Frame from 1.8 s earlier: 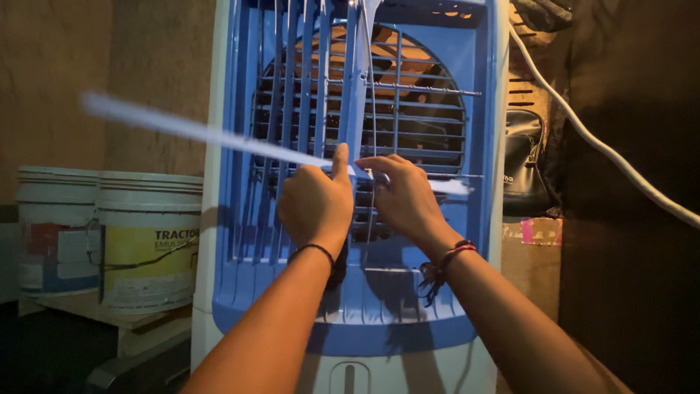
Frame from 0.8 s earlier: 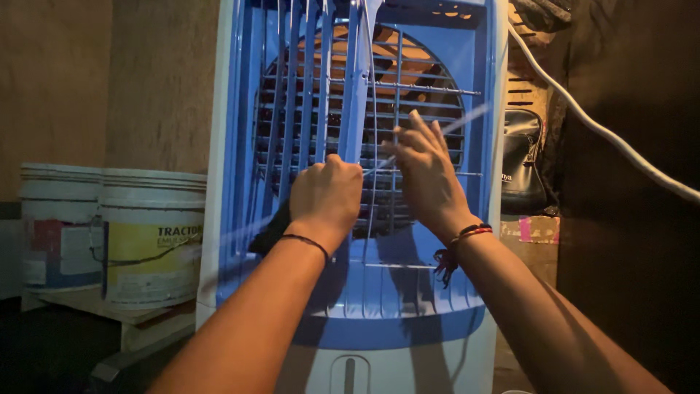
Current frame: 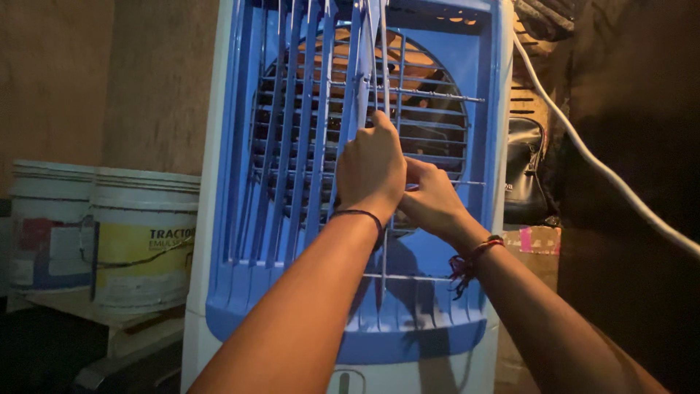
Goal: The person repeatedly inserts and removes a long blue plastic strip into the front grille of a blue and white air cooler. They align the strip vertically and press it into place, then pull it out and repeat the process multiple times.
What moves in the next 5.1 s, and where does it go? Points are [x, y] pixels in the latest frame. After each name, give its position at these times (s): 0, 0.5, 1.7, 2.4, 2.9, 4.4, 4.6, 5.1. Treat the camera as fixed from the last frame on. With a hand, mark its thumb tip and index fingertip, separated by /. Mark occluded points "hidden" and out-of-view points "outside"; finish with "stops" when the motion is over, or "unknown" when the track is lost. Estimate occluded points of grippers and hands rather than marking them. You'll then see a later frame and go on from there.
long blue plastic louver strip: [386, 131] [387, 127] [391, 124] [397, 115] stops
left hand: [387, 139]/[381, 133] [392, 116]/[380, 122] [391, 135]/[389, 135] [390, 166]/[386, 166] stops
right hand: [380, 187]/[377, 164] [381, 175]/[385, 164] [389, 171]/[392, 167] [398, 195]/[403, 167] [398, 193]/[402, 164] [393, 192]/[402, 183] [395, 192]/[401, 176] [400, 190]/[403, 169]

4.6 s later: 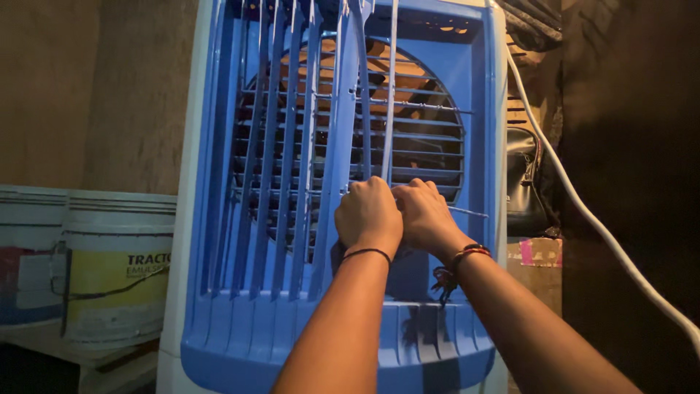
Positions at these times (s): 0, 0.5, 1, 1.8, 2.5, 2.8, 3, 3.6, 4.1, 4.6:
long blue plastic louver strip: [388, 144] [387, 143] [387, 142] [389, 148] [387, 146] [384, 145] [384, 146] [391, 146] [420, 159] [420, 159]
black cloth: [336, 256] [334, 253] [335, 255] [332, 258] [331, 255] [333, 254] hidden hidden hidden [285, 342]
left hand: [384, 200]/[379, 200] [381, 197]/[379, 197] [381, 199]/[378, 198] [380, 203]/[375, 202] [387, 200]/[377, 199] [383, 200]/[377, 198] [380, 200]/[376, 198] [380, 209]/[377, 212] [376, 227]/[369, 224] [356, 284]/[355, 283]
right hand: [386, 220]/[391, 204] [391, 218]/[393, 196] [392, 216]/[392, 195] [388, 219]/[392, 194] [386, 224]/[389, 197] [390, 218]/[388, 198] [393, 217]/[387, 196] [392, 221]/[391, 178] [377, 235]/[372, 190] [364, 302]/[363, 255]

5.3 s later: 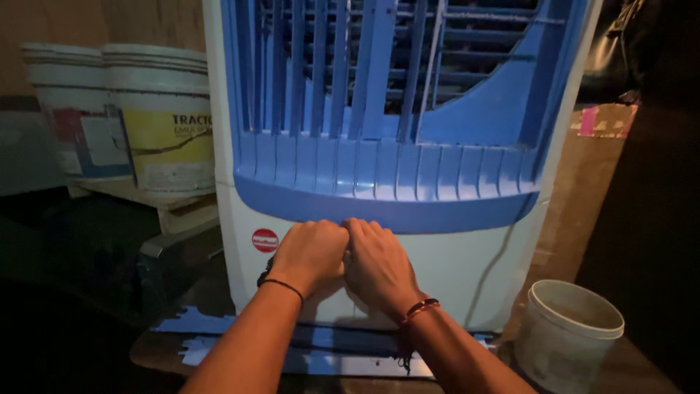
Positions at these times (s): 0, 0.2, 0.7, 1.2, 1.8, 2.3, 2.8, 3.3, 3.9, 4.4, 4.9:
long blue plastic louver strip: [328, 361] [328, 361] [328, 361] [328, 361] [333, 342] [345, 288] [361, 237] [361, 133] outside outside outside
black cloth: [266, 274] [275, 283] hidden hidden [305, 363] [299, 313] [297, 279] [331, 276] [388, 271] [397, 218] [413, 196]
left hand: [337, 255]/[335, 253] [333, 274]/[332, 271] [323, 315]/[318, 306] [317, 361]/[316, 339] [325, 338]/[326, 324] [333, 283]/[330, 274] [348, 227]/[345, 212] [377, 168]/[343, 131] [465, 161]/[440, 172] [438, 53]/[419, 76] [452, 54]/[449, 50]
right hand: [348, 250]/[345, 227] [339, 285]/[354, 261] [327, 324]/[343, 299] [346, 354]/[349, 350] [352, 326]/[348, 324] [348, 291]/[354, 284] [364, 244]/[373, 207] [376, 173]/[389, 141] [405, 40]/[401, 26] [453, 45]/[432, 32] [444, 81]/[442, 63]

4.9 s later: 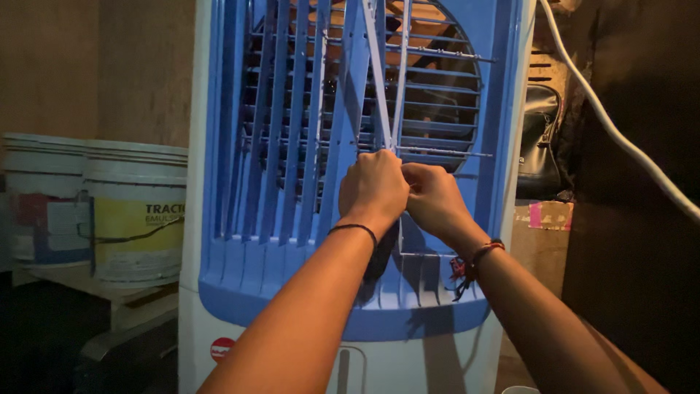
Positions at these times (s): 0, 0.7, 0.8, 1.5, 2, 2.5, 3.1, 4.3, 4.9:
long blue plastic louver strip: [381, 98] [387, 101] [389, 102] [392, 97] [414, 85] [412, 85] [410, 89] [409, 90] [423, 127]
black cloth: [378, 258] [378, 255] [380, 252] [387, 245] [393, 244] [356, 215] [356, 214] [347, 237] [303, 254]
left hand: [396, 177]/[395, 174] [394, 177]/[390, 174] [393, 178]/[391, 172] [395, 170]/[396, 171] [403, 166]/[398, 168] [407, 161]/[403, 168] [399, 152]/[401, 162] [391, 191]/[393, 196] [353, 199]/[350, 199]
right hand: [393, 190]/[392, 180] [390, 190]/[394, 175] [392, 190]/[396, 177] [419, 161]/[418, 144] [427, 147]/[415, 142] [412, 134]/[410, 148] [403, 137]/[412, 153] [403, 175]/[416, 143] [363, 193]/[370, 149]

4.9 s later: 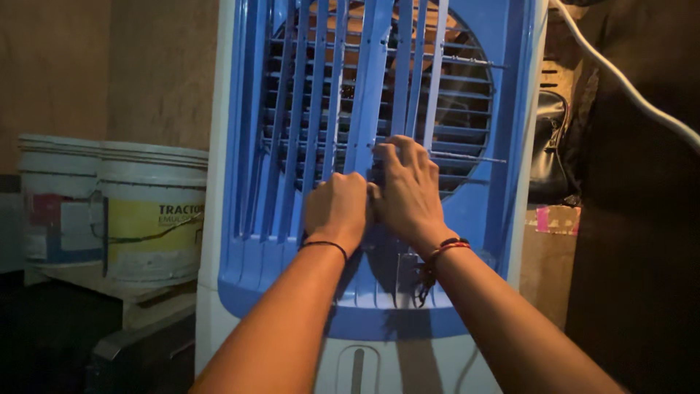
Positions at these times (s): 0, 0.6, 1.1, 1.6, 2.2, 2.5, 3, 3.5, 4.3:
black cloth: [312, 249] [265, 266] [293, 347] [292, 379] outside outside outside outside outside
left hand: [361, 195]/[358, 196] [321, 220]/[319, 212] [305, 282]/[307, 281] [308, 317]/[310, 312] [312, 392]/[311, 379] outside outside outside outside
right hand: [371, 190]/[378, 147] [333, 233]/[330, 205] [328, 296]/[321, 274] [331, 328]/[326, 310] outside/[323, 377] outside outside outside outside

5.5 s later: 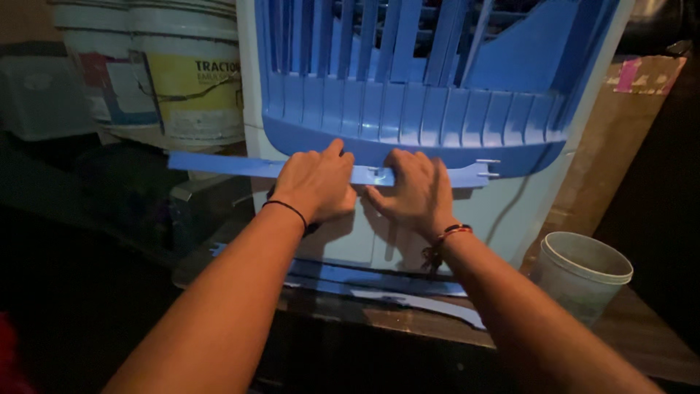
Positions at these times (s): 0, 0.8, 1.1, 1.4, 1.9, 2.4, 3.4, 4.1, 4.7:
long blue plastic louver strip: [359, 175] [382, 112] [393, 77] [388, 27] outside outside outside outside outside
black cloth: [311, 229] [344, 197] [362, 179] [362, 156] [363, 89] [395, 79] [450, 117] [475, 105] [483, 109]
left hand: [345, 187]/[338, 173] [376, 131]/[365, 123] [397, 101]/[377, 93] [405, 53]/[372, 59] outside outside [513, 4]/outside outside outside
right hand: [368, 189]/[388, 167] [402, 119]/[440, 60] [415, 86]/[448, 43] [408, 59]/[442, 18] [372, 40]/[373, 37] [411, 8]/[419, 1] outside outside outside

